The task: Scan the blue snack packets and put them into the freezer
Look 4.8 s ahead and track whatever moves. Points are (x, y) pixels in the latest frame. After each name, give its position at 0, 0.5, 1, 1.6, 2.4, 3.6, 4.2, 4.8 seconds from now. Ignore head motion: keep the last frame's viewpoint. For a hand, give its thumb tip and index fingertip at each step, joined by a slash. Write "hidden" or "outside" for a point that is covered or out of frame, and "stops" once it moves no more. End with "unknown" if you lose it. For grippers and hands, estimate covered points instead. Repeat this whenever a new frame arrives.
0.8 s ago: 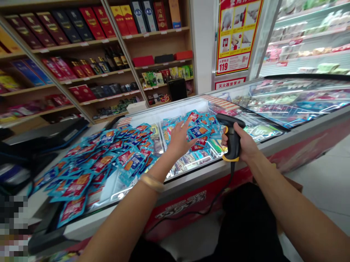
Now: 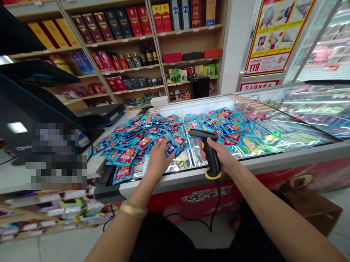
black and yellow barcode scanner: (209, 151) (207, 156) (205, 158) (217, 151) (274, 135) (206, 156) (204, 158) (204, 159)
blue snack packet with navy label: (170, 147) (157, 144) (165, 145) (175, 139) (227, 121) hidden hidden hidden
blue snack packet with navy label: hidden hidden hidden hidden (162, 154) (153, 145) (161, 146) (162, 147)
left hand: (173, 151)/(170, 139) (149, 138)/(155, 139) (162, 141)/(164, 140) (173, 135)/(175, 134) (229, 125)/(223, 113) (159, 145)/(155, 139) (156, 143)/(159, 143) (158, 143)/(160, 143)
right hand: (205, 138)/(200, 147) (201, 146)/(198, 154) (197, 154)/(198, 161) (212, 141)/(207, 150) (276, 120)/(266, 130) (199, 145)/(196, 154) (196, 152)/(196, 160) (196, 153)/(196, 160)

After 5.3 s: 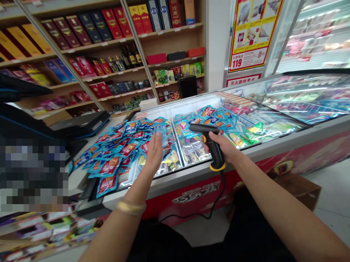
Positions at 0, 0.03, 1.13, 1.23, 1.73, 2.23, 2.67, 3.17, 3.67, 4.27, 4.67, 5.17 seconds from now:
black and yellow barcode scanner: (212, 143) (216, 141) (238, 133) (227, 136) (197, 151) (195, 155) (195, 157) (195, 157) (210, 146) (259, 126) (255, 128) (208, 142)
blue snack packet with navy label: (161, 136) (165, 132) (213, 122) hidden hidden hidden hidden hidden hidden hidden hidden hidden
blue snack packet with red label: hidden hidden (162, 147) (162, 147) (163, 148) (152, 145) (153, 144) (155, 144) (168, 133) (215, 128) (215, 129) hidden
left hand: (160, 132)/(165, 132) (165, 129)/(170, 129) (195, 137)/(189, 122) (181, 141)/(175, 127) (168, 151)/(162, 141) (148, 143)/(149, 140) (152, 142)/(152, 139) (153, 143)/(153, 140) (170, 136)/(170, 128) (225, 137)/(219, 121) (221, 136)/(212, 117) (169, 154)/(166, 143)
right hand: (208, 132)/(204, 142) (213, 130)/(209, 139) (237, 119)/(229, 130) (225, 123)/(219, 133) (190, 139)/(188, 148) (187, 146)/(187, 154) (185, 149)/(188, 156) (186, 149)/(188, 156) (206, 134)/(203, 144) (261, 112)/(251, 123) (255, 113)/(246, 125) (205, 129)/(202, 140)

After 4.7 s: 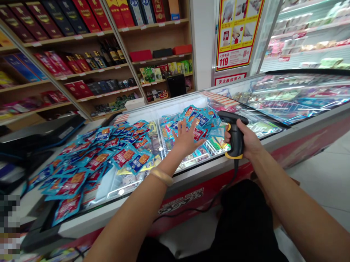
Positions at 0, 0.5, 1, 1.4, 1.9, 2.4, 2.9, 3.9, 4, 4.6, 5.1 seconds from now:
black and yellow barcode scanner: (236, 132) (187, 151) (174, 162) (171, 167) (171, 168) (211, 143) (229, 137) (154, 171) stops
blue snack packet with navy label: (139, 161) (141, 163) (128, 156) (139, 157) (141, 154) (190, 144) (195, 139) hidden hidden hidden hidden
blue snack packet: hidden hidden hidden hidden hidden hidden hidden (83, 182) (88, 182) (88, 175) (124, 162)
left hand: (204, 140)/(195, 120) (149, 163)/(146, 150) (127, 159)/(133, 155) (135, 161)/(141, 157) (137, 161)/(142, 158) (173, 143)/(180, 135) (196, 147)/(194, 133) (97, 184)/(91, 170) (100, 185)/(97, 171) (86, 181)/(90, 171) (120, 166)/(125, 159)
right hand: (236, 118)/(228, 129) (183, 138)/(181, 148) (166, 150)/(167, 160) (162, 158)/(164, 165) (161, 159)/(164, 166) (210, 131)/(204, 139) (231, 123)/(222, 132) (144, 161)/(148, 167) (144, 161)/(148, 167) stops

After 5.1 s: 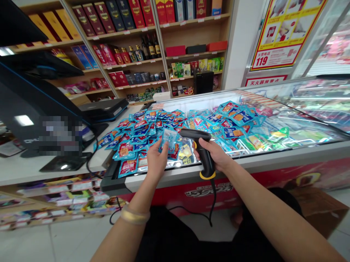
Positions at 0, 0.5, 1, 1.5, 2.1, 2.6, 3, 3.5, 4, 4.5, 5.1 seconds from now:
black and yellow barcode scanner: (203, 150) (202, 152) (209, 148) (271, 131) (270, 132) (216, 143) (212, 148) (213, 149) (212, 150) (211, 153) (226, 145)
blue snack packet: (170, 140) (170, 139) (176, 138) (231, 126) (235, 129) hidden hidden hidden hidden hidden hidden
blue snack packet with red label: (173, 151) (173, 151) (173, 151) (173, 151) (173, 151) (175, 147) (176, 149) (174, 147) (172, 142) (175, 141) (187, 133)
left hand: (168, 141)/(169, 138) (169, 143)/(169, 139) (174, 140)/(173, 135) (233, 131)/(230, 121) (236, 136)/(228, 120) (179, 148)/(169, 135) (179, 149)/(175, 144) (176, 152)/(173, 142) (170, 141)/(171, 136) (174, 143)/(173, 136) (185, 138)/(185, 130)
right hand: (198, 139)/(195, 148) (197, 142)/(194, 152) (207, 136)/(200, 146) (275, 117)/(261, 127) (273, 118)/(260, 129) (216, 130)/(209, 140) (209, 135)/(204, 144) (209, 137)/(203, 146) (208, 141)/(203, 149) (206, 143)/(202, 152) (225, 134)/(217, 143)

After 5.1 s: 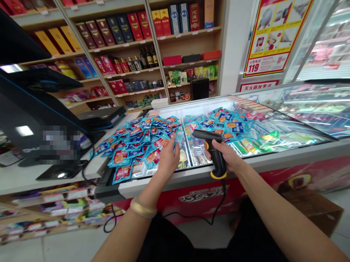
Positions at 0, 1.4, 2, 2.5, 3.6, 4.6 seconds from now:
black and yellow barcode scanner: (214, 150) (196, 153) (193, 157) (192, 160) (232, 143) (255, 138)
blue snack packet with red label: (155, 156) (158, 155) (156, 149) (157, 149) (186, 135) (228, 131)
left hand: (178, 144)/(178, 136) (163, 159)/(158, 144) (149, 144)/(156, 143) (159, 146)/(159, 144) (189, 139)/(186, 130) (231, 139)/(224, 121)
right hand: (212, 140)/(206, 148) (192, 141)/(189, 150) (187, 146)/(186, 155) (183, 152)/(183, 160) (232, 131)/(225, 140) (255, 124)/(245, 135)

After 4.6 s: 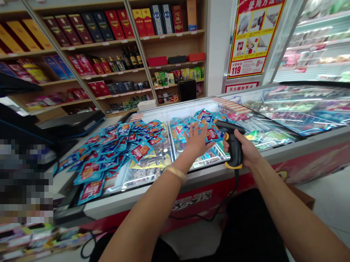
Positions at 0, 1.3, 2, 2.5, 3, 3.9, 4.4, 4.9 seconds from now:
black and yellow barcode scanner: (234, 142) (183, 163) (183, 164) (181, 165) (199, 154) (234, 142) (182, 159) (180, 161)
blue snack packet with red label: (141, 151) (146, 151) (152, 152) (153, 153) (164, 143) (203, 133) hidden hidden
left hand: (214, 143)/(207, 124) (143, 148)/(151, 146) (158, 156)/(158, 151) (159, 157)/(159, 152) (167, 149)/(167, 139) (197, 137)/(194, 126) (120, 145)/(107, 135) (136, 156)/(133, 144)
right hand: (233, 128)/(225, 139) (176, 152)/(177, 161) (175, 156)/(175, 163) (174, 158)/(176, 166) (196, 144)/(192, 153) (234, 130)/(226, 139) (178, 147)/(177, 156) (173, 151)/(173, 158)

